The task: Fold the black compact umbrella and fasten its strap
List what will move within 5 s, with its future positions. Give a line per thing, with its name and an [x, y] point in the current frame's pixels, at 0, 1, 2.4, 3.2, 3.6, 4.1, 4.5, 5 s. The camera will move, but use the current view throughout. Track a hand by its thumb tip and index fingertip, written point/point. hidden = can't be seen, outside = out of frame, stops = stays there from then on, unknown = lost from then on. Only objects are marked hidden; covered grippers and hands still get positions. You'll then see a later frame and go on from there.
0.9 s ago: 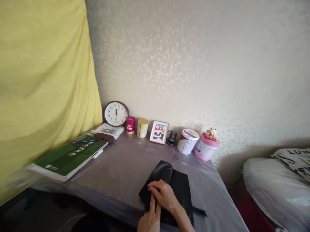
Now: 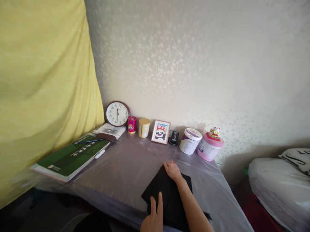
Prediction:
left hand: [151, 220]/[160, 195] [151, 231]/[159, 195] [153, 227]/[161, 200] [151, 220]/[160, 194] [150, 227]/[160, 193] [154, 222]/[158, 192] [155, 223]/[157, 192] [150, 229]/[156, 200]
right hand: [164, 163]/[162, 167] [182, 184]/[179, 181] [153, 192]/[148, 192] [161, 164]/[159, 170] [183, 168]/[180, 168] [189, 186]/[187, 190] [183, 179]/[179, 182] [162, 168]/[162, 166]

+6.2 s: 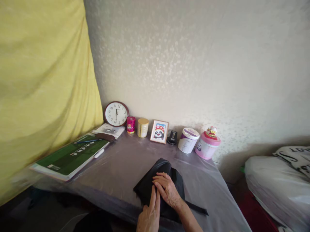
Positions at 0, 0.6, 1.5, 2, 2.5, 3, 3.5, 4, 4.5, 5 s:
black compact umbrella: [160, 188] [158, 189] [179, 189] [174, 191] [169, 187] [171, 191] [170, 192] [168, 190] stops
left hand: [149, 210]/[159, 191] [147, 213]/[158, 189] [160, 220]/[152, 178] [157, 207]/[152, 184] [153, 212]/[150, 184] [153, 217]/[155, 188] [152, 220]/[155, 189] [153, 218]/[154, 194] [157, 221]/[164, 192] [150, 215]/[161, 189]
right hand: [157, 183]/[152, 182] [164, 159]/[161, 160] unknown

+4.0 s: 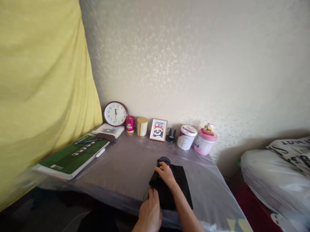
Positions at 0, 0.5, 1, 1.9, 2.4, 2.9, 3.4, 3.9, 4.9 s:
left hand: [155, 210]/[155, 188] [158, 212]/[164, 185] [152, 207]/[161, 183] [152, 208]/[161, 183] [151, 212]/[159, 182] [151, 212]/[158, 182] [152, 214]/[158, 182] [154, 213]/[156, 187] [153, 205]/[160, 183]
right hand: [156, 167]/[157, 164] [156, 169]/[153, 169] [160, 171]/[156, 170] [167, 158]/[166, 156] [183, 179]/[183, 180] [178, 169]/[176, 170] [177, 169]/[176, 170] [158, 163]/[158, 163] [152, 172]/[149, 173]

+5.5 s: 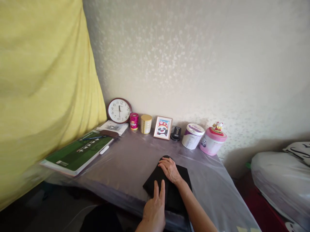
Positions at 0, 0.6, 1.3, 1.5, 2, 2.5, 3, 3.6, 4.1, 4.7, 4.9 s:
left hand: [154, 213]/[162, 182] [154, 213]/[163, 182] [155, 210]/[163, 182] [157, 210]/[162, 181] [160, 209]/[159, 191] [166, 203]/[169, 194] [162, 199]/[166, 184] [163, 199]/[165, 182] [169, 201]/[165, 181] [161, 213]/[164, 183] [161, 213]/[163, 183]
right hand: [161, 164]/[157, 167] [186, 165]/[185, 163] [184, 175]/[182, 175] [179, 166]/[176, 166] [162, 164]/[162, 162] [157, 168]/[154, 169] [161, 177]/[156, 176] [164, 159]/[160, 159] [185, 172]/[185, 171] [180, 172]/[178, 174] [174, 166]/[171, 166]

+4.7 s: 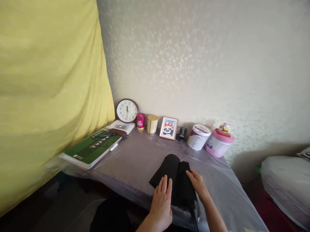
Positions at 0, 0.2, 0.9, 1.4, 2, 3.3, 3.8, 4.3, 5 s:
black compact umbrella: [173, 181] [172, 181] [169, 180] [168, 181] [168, 180] [179, 185] [184, 183] [174, 179] [179, 185]
left hand: [168, 208]/[171, 180] [168, 209]/[170, 180] [164, 203]/[164, 185] [169, 204]/[174, 187] [162, 201]/[168, 181] [158, 202]/[162, 171] [162, 202]/[160, 173] [160, 201]/[159, 174] [159, 205]/[166, 178]
right hand: [186, 171]/[184, 173] [181, 164]/[178, 164] [163, 162]/[163, 160] [162, 164]/[159, 166] [165, 166]/[162, 165] [198, 175]/[193, 172] unknown

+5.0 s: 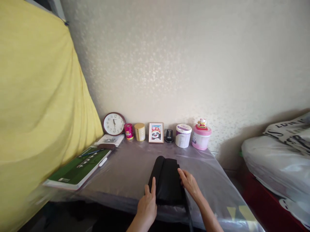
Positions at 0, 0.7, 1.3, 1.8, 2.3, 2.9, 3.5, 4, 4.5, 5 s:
black compact umbrella: [166, 182] [164, 181] [161, 181] [160, 181] [162, 182] [163, 183] [162, 182] [161, 180] [162, 180] [159, 181]
left hand: [148, 205]/[154, 179] [151, 207]/[151, 183] [154, 201]/[155, 189] [155, 208]/[157, 183] [155, 214]/[158, 182] [150, 210]/[155, 180] [149, 211]/[153, 180] [150, 211]/[153, 185] [152, 203]/[149, 187] [157, 197]/[158, 183]
right hand: [178, 171]/[177, 174] [154, 164]/[154, 161] [150, 164]/[149, 170] [148, 175]/[146, 179] [154, 162]/[152, 167] [181, 164]/[180, 165] [174, 174]/[173, 175] unknown

